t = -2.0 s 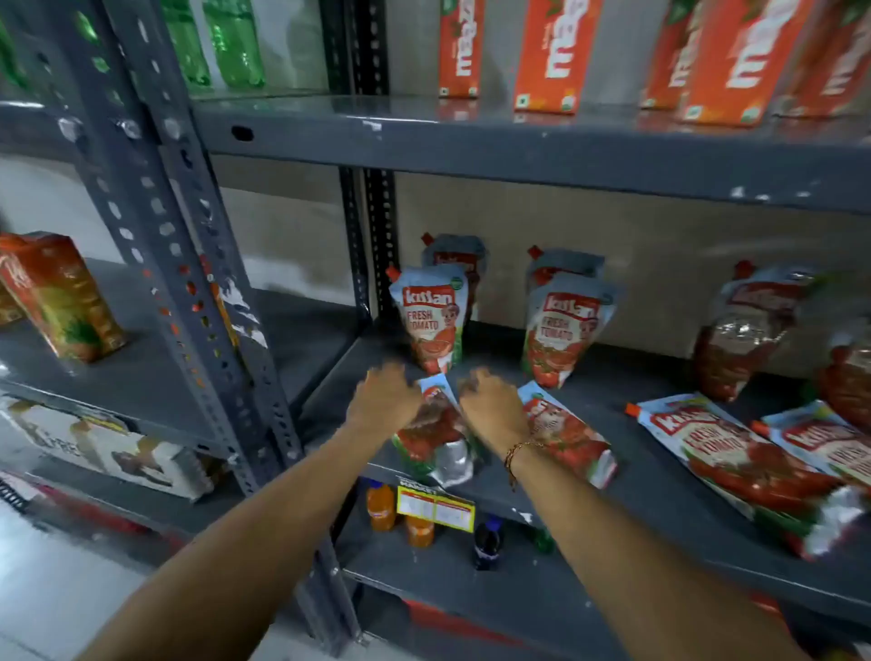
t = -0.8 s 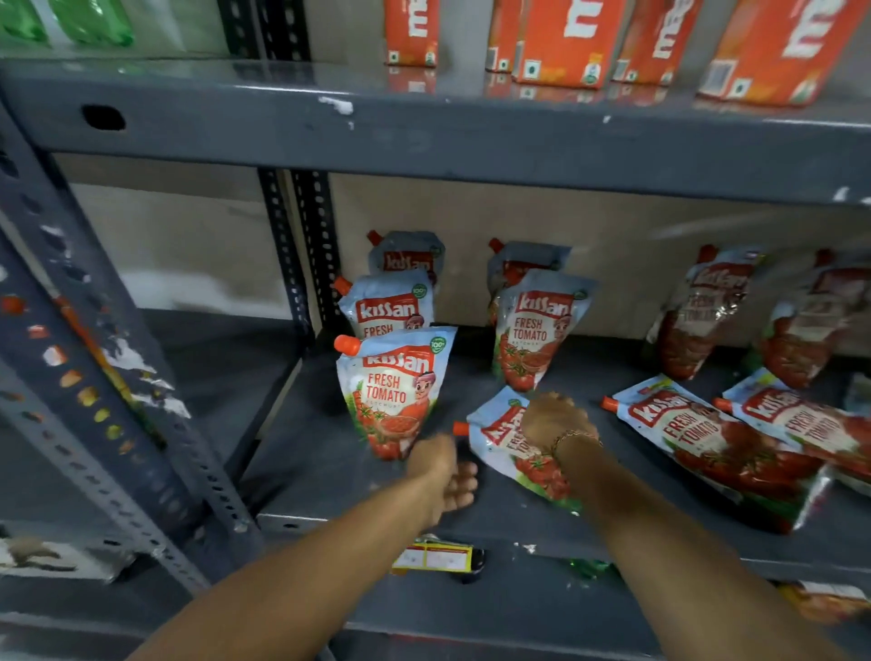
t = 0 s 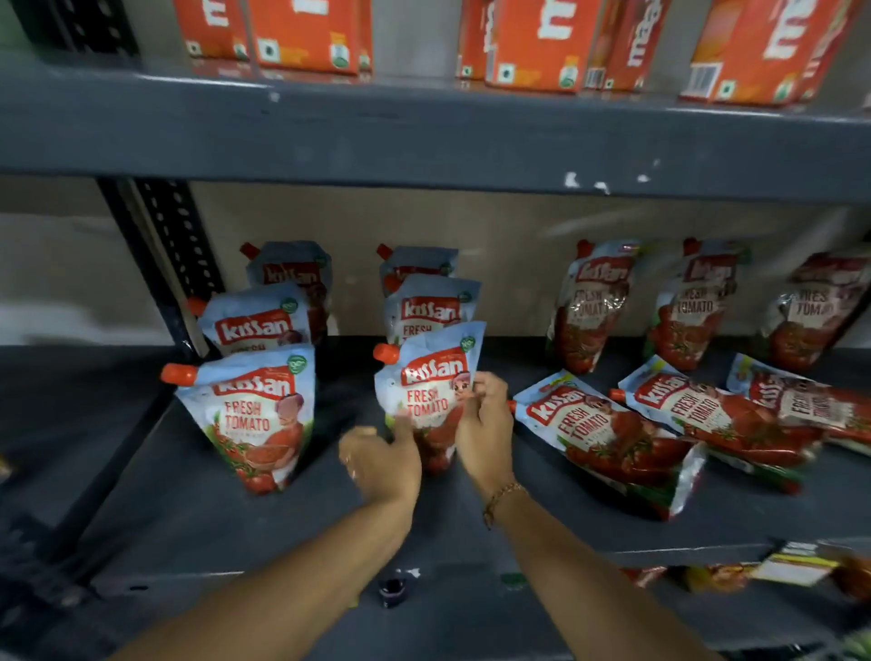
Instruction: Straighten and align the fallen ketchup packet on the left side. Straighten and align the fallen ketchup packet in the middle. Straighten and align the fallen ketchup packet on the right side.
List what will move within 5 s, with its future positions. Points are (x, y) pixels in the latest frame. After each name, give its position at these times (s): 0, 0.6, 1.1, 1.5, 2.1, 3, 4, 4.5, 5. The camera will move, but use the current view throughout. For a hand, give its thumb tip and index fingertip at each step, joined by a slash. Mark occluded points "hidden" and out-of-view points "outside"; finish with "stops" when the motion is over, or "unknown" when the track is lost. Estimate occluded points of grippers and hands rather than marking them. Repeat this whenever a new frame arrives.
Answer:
large Kissan ketchup pouch: (607, 440) (597, 440) (621, 381) stops
large Kissan ketchup pouch: (716, 421) (716, 421) (716, 421) (693, 422) (733, 357) (736, 376) stops
large Kissan ketchup pouch: (811, 406) (811, 406) (811, 406) (811, 406) (811, 406) (777, 413) (838, 378) outside outside
left hand: (395, 415)/(384, 437) (569, 434)/(557, 433) (574, 379)/(558, 371) (685, 454)/(669, 448) (721, 381)/(723, 376) (833, 419)/(801, 424) outside/(869, 350) outside outside
right hand: (473, 393)/(465, 377) (617, 401)/(623, 396) (667, 384)/(664, 395) (749, 399)/(737, 390) (811, 369)/(797, 367) (862, 388)/(849, 390) outside outside outside

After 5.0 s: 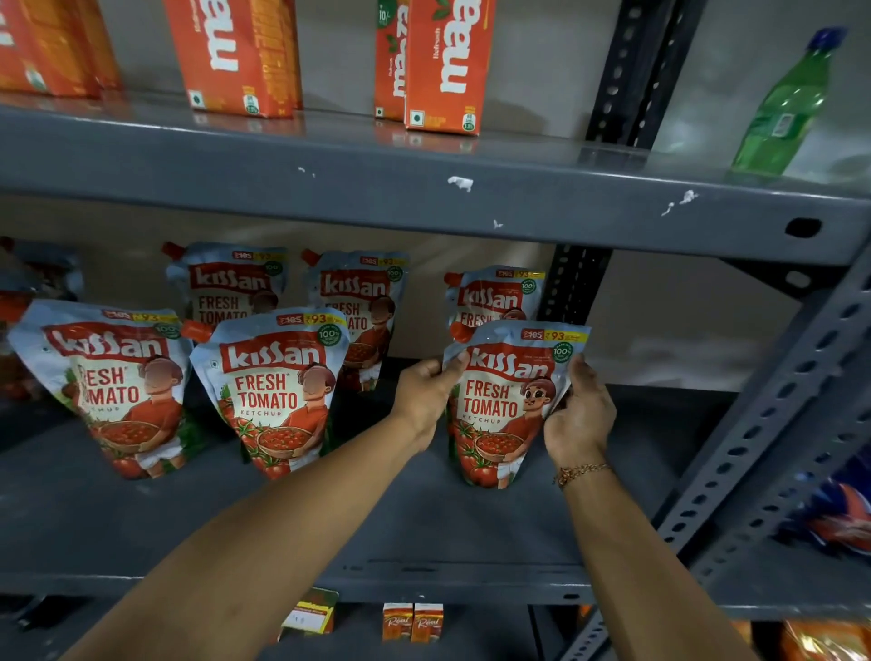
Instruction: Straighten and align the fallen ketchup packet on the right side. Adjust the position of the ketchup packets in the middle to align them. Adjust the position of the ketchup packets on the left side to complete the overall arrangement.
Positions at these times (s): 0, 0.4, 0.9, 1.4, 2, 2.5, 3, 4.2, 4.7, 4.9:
large Kissan ketchup pouch: (117, 390) (117, 390) (117, 390) (117, 390) (117, 390) (133, 392) (162, 391) (195, 394) stops
large Kissan ketchup pouch: (274, 391) (274, 391) (285, 397) (338, 396) (348, 404) stops
left hand: (470, 357)/(476, 364) (330, 399)/(366, 418) (226, 354)/(246, 379) (294, 340)/(295, 360) (223, 353)/(238, 378) (53, 346)/(91, 355) (106, 334)/(124, 345) outside outside outside
right hand: (566, 348)/(560, 352) (433, 398)/(464, 365) (339, 371)/(321, 366) (404, 368)/(387, 368) (382, 386)/(407, 363) (188, 366)/(182, 364) (232, 361)/(202, 359) outside outside outside

